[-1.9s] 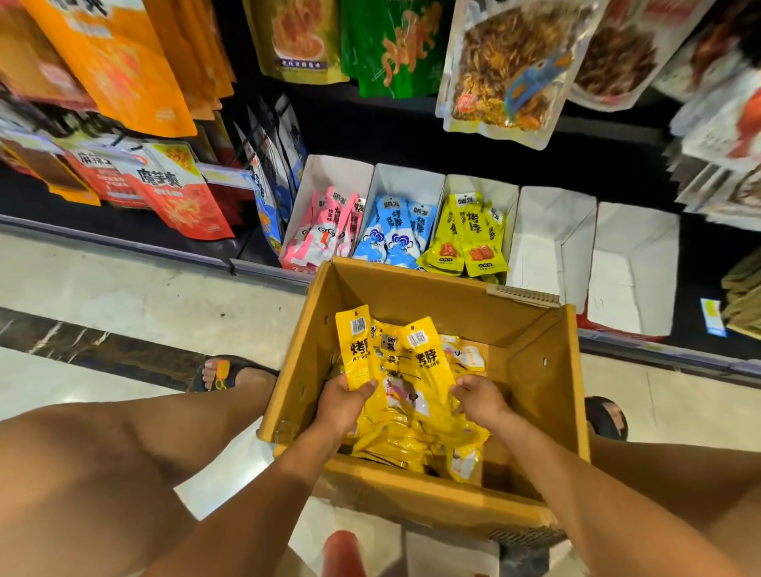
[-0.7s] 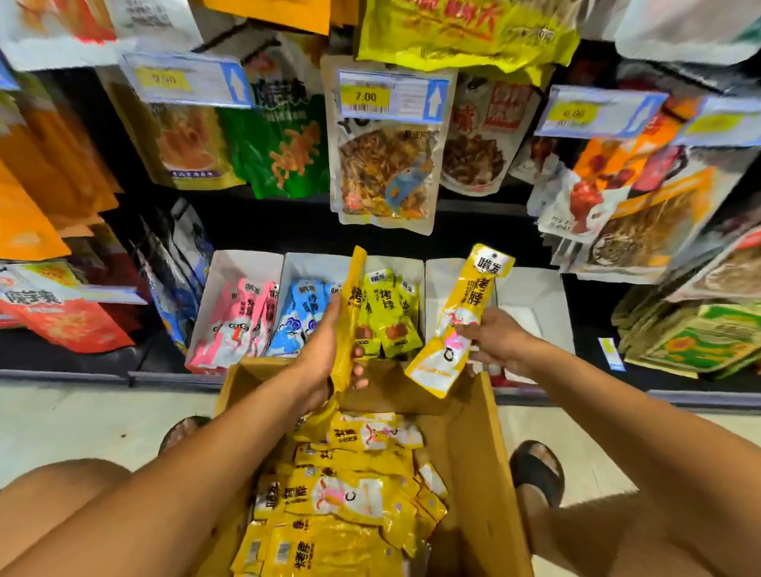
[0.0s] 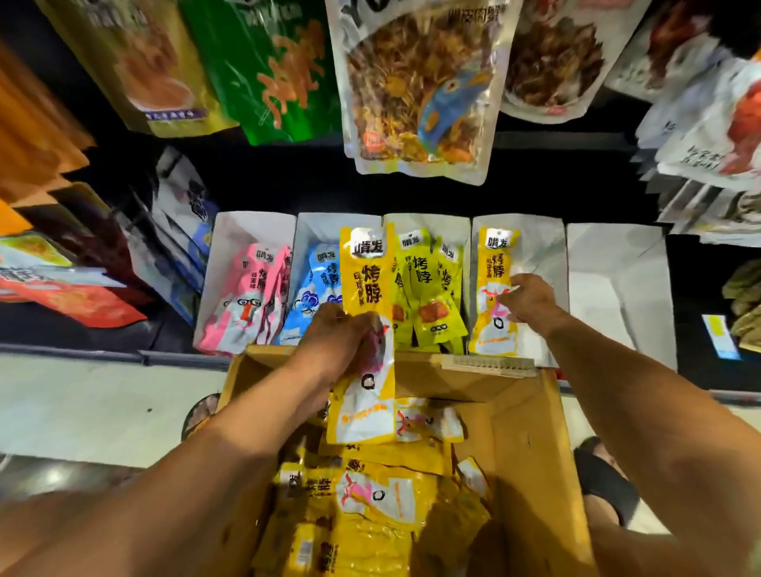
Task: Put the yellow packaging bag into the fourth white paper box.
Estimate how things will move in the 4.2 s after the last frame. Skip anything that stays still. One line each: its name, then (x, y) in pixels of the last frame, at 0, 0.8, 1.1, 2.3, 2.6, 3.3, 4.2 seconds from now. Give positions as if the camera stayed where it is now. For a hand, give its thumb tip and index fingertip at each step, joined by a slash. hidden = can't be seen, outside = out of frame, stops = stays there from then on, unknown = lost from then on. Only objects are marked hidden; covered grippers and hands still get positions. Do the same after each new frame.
yellow snack packet: (496, 292) (483, 308) stops
yellow snack packet: (366, 333) (371, 333) (380, 338) (473, 293) (524, 294) (513, 307) (511, 303)
left hand: (384, 315)/(364, 323) (356, 329)/(350, 332) (367, 333)/(368, 325) (403, 329)/(403, 298) (390, 387)/(384, 340) (394, 401)/(384, 343) (343, 477)/(340, 415)
right hand: (494, 299)/(504, 290) (484, 341)/(484, 318) (487, 328)/(487, 305) (452, 322)/(474, 277) (503, 298)/(524, 278) (502, 322)/(517, 300) (455, 384)/(453, 351)

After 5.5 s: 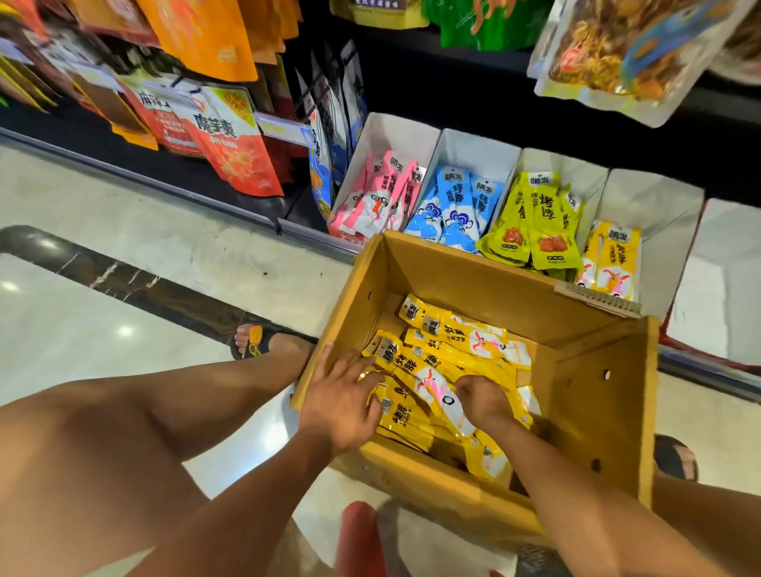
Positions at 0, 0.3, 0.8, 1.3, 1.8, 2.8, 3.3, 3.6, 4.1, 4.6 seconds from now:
yellow snack packet: (430, 385) (452, 379) (416, 359) (352, 306) (342, 312) (345, 314) (397, 327) (444, 325) (518, 243) (528, 215)
yellow snack packet: hidden hidden hidden hidden (412, 415) (425, 391) (459, 320) (484, 326) (583, 255) (621, 225)
left hand: (378, 398)/(382, 380) (384, 395)/(382, 378) (415, 360)/(421, 361) (354, 321)/(357, 314) (349, 322)/(349, 313) (349, 319)/(350, 313) (399, 324)/(398, 313) (469, 308)/(460, 306) (549, 247)/(552, 236) (561, 191)/(545, 190)
right hand: (461, 387)/(454, 389) (479, 388)/(475, 389) (452, 397)/(446, 396) (461, 409)/(457, 405) (434, 438)/(429, 423) (440, 408)/(444, 402) (465, 341)/(472, 340) (478, 334)/(488, 331) (609, 262)/(616, 238) (617, 223)/(628, 226)

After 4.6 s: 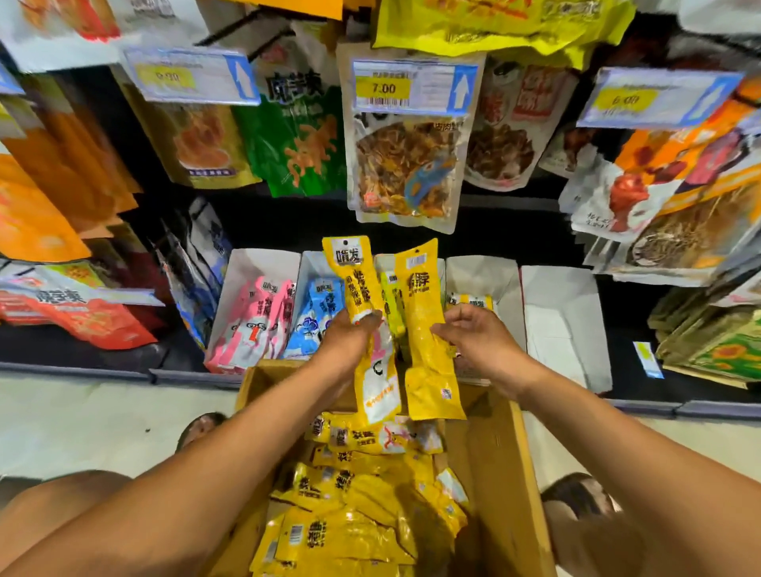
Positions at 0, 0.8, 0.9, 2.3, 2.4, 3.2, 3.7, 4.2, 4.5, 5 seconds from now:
yellow snack packet: (366, 330) (373, 342) (376, 340) (368, 340) (367, 341) (378, 338) (398, 335) (475, 314) (495, 328) (485, 336)
yellow snack packet: (427, 331) (400, 324) (405, 322) (459, 332) (460, 332) (462, 330) (456, 328) stops
left hand: (382, 307)/(376, 304) (384, 331)/(396, 316) (387, 326)/(399, 316) (376, 333)/(384, 329) (377, 332)/(383, 329) (381, 325)/(388, 328) (380, 299)/(410, 321) (383, 356)/(379, 328) (380, 391)/(372, 353) (384, 393)/(374, 351)
right hand: (432, 324)/(440, 324) (406, 328)/(413, 300) (411, 323)/(417, 314) (450, 343)/(466, 343) (451, 344)/(467, 344) (452, 332)/(468, 302) (377, 358)/(393, 318) (465, 319)/(479, 298) (477, 330)/(495, 315) (470, 344)/(487, 329)

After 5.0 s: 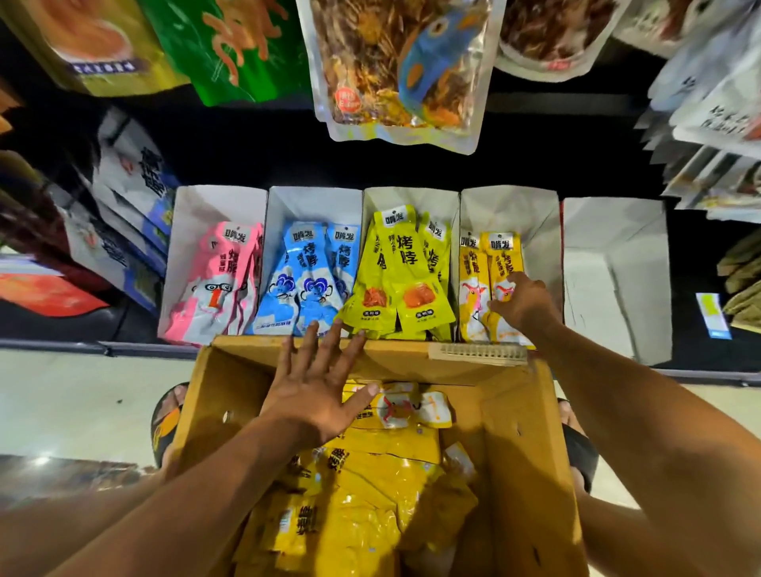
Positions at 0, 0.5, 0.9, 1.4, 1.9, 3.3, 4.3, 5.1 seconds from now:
yellow snack packet: hidden hidden hidden hidden (328, 530) (292, 496) (181, 519) (182, 508)
left hand: (375, 382)/(361, 326) (372, 382)/(362, 328) (352, 403)/(349, 341) (258, 568)/(255, 496) outside/(231, 535) (173, 568)/(214, 524) (174, 538)/(182, 524) (181, 534)/(178, 517)
right hand: (488, 303)/(511, 283) (483, 295)/(503, 278) (466, 325)/(479, 294) (394, 508)/(393, 452) (378, 552)/(373, 496) (309, 504)/(297, 496) (345, 525)/(341, 504) (339, 549)/(344, 510)

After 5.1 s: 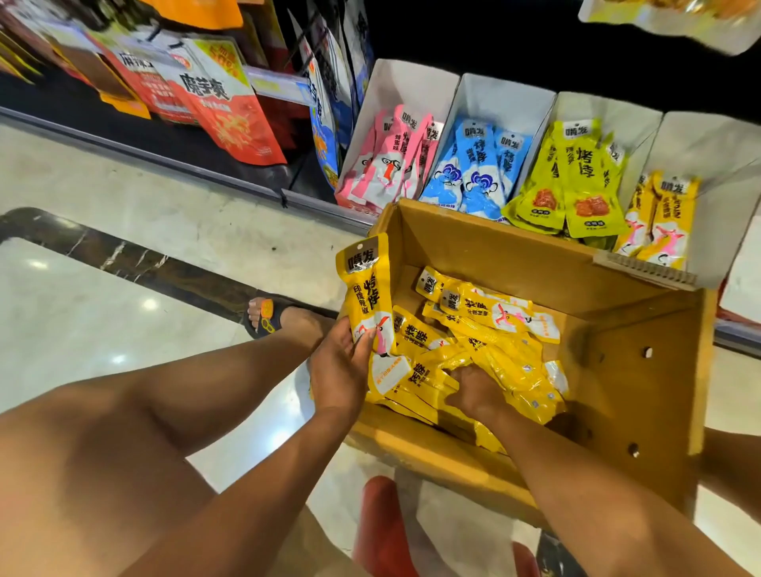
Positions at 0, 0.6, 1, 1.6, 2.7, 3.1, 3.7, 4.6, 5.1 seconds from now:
yellow snack packet: (373, 312) (382, 322) (469, 247) (594, 139) (543, 165) (553, 162) (588, 146) (565, 130) (573, 139)
yellow snack packet: (442, 390) (482, 325) (576, 252) (713, 175) (583, 180) (598, 179) (735, 181) (645, 213) (662, 203)
left hand: (372, 328)/(368, 318) (381, 319)/(378, 310) (455, 249)/(456, 236) (569, 147)/(586, 136) (573, 175)/(558, 160) (581, 166)/(577, 155) (571, 156)/(573, 142) (539, 150)/(549, 133) (555, 149)/(561, 138)
right hand: (445, 401)/(449, 377) (485, 340)/(490, 336) (577, 262)/(578, 253) (661, 175)/(664, 164) (585, 186)/(601, 163) (622, 198)/(620, 195) (760, 202)/outside (637, 238)/(643, 240) (649, 205)/(664, 184)

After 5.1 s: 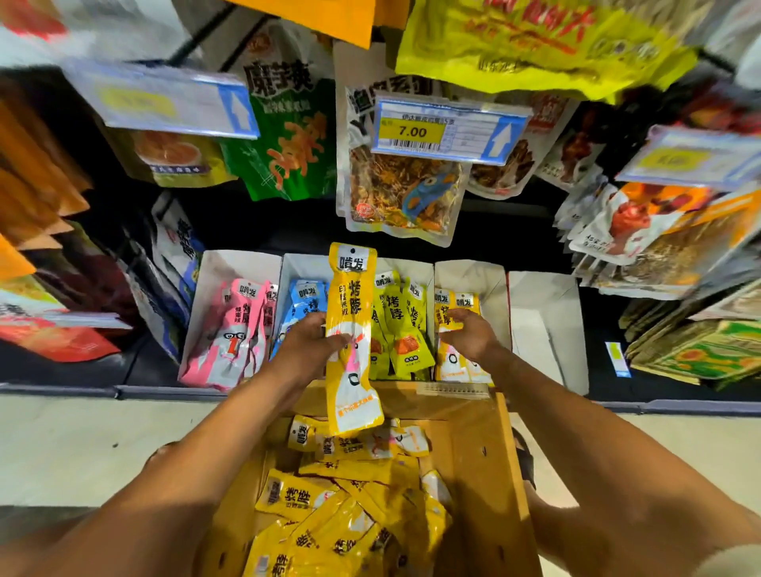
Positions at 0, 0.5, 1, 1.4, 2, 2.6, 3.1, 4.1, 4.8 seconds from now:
yellow snack packet: (352, 339) (368, 341) (455, 322) (480, 330) (474, 333) (471, 327) (472, 338) stops
yellow snack packet: hidden hidden hidden hidden hidden hidden hidden (360, 465) (365, 427)
left hand: (349, 336)/(352, 326) (371, 346)/(366, 328) (360, 379)/(358, 343) (346, 416)/(347, 372) (342, 419)/(348, 373) (335, 423)/(344, 375) (333, 424)/(321, 380) (315, 465)/(322, 381) (318, 358)/(317, 368)
right hand: (441, 337)/(447, 318) (352, 377)/(378, 320) (435, 336)/(453, 310) (461, 340)/(481, 321) (452, 345)/(472, 328) (439, 352)/(456, 328) (391, 453)/(384, 428) (385, 481)/(384, 476) (387, 461)/(376, 462)

